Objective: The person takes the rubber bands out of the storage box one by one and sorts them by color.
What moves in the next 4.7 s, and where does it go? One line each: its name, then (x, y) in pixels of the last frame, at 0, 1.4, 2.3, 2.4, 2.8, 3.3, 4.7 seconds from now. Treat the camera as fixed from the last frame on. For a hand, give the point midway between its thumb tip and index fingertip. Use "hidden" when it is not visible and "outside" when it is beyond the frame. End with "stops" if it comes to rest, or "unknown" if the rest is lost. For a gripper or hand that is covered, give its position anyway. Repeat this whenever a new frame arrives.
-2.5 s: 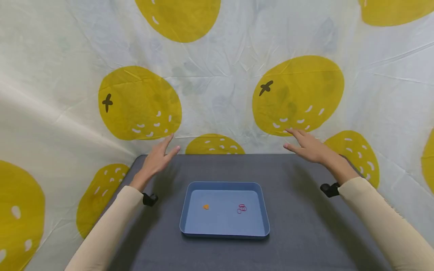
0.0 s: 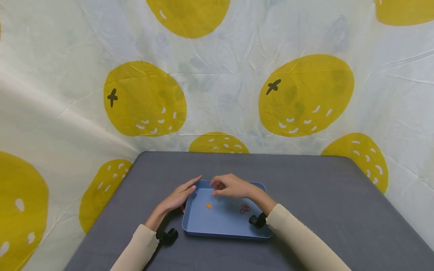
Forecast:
orange rubber band: hidden (208, 205) (224, 194) (227, 192) (245, 185) (269, 181) (283, 191)
right hand: (215, 193) (213, 205) (228, 194) (232, 193) (252, 189) (277, 186) (290, 194)

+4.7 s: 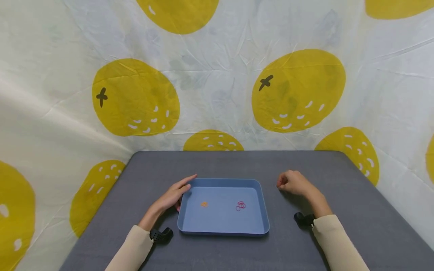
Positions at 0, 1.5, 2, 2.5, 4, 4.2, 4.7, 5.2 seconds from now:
orange rubber band: hidden hidden hidden hidden hidden hidden (205, 204) (214, 198)
right hand: (285, 189) (260, 177) (245, 178) (233, 179) (209, 205) (209, 205) (210, 204) (217, 198)

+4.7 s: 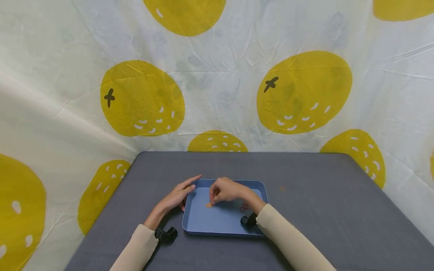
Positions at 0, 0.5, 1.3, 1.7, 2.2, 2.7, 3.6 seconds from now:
orange rubber band: (210, 205) (219, 199) (244, 189) (259, 188) (266, 186) (274, 184) (278, 183)
right hand: (215, 204) (222, 199) (249, 190) (263, 188) (271, 187) (279, 184) (283, 184)

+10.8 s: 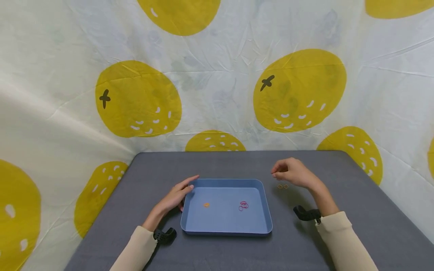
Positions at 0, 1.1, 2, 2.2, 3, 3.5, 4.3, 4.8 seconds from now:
right hand: (278, 176) (240, 178) (223, 183) (218, 187) (211, 202) stops

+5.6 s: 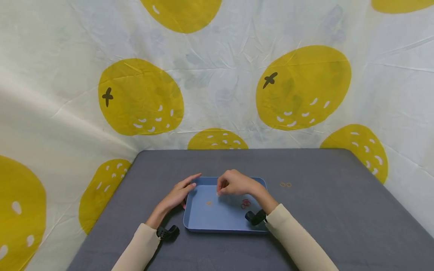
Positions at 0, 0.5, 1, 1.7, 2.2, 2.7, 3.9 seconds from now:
orange rubber band: (219, 195) (229, 190) (239, 187) (246, 184) stops
right hand: (223, 195) (234, 190) (244, 188) (251, 185) stops

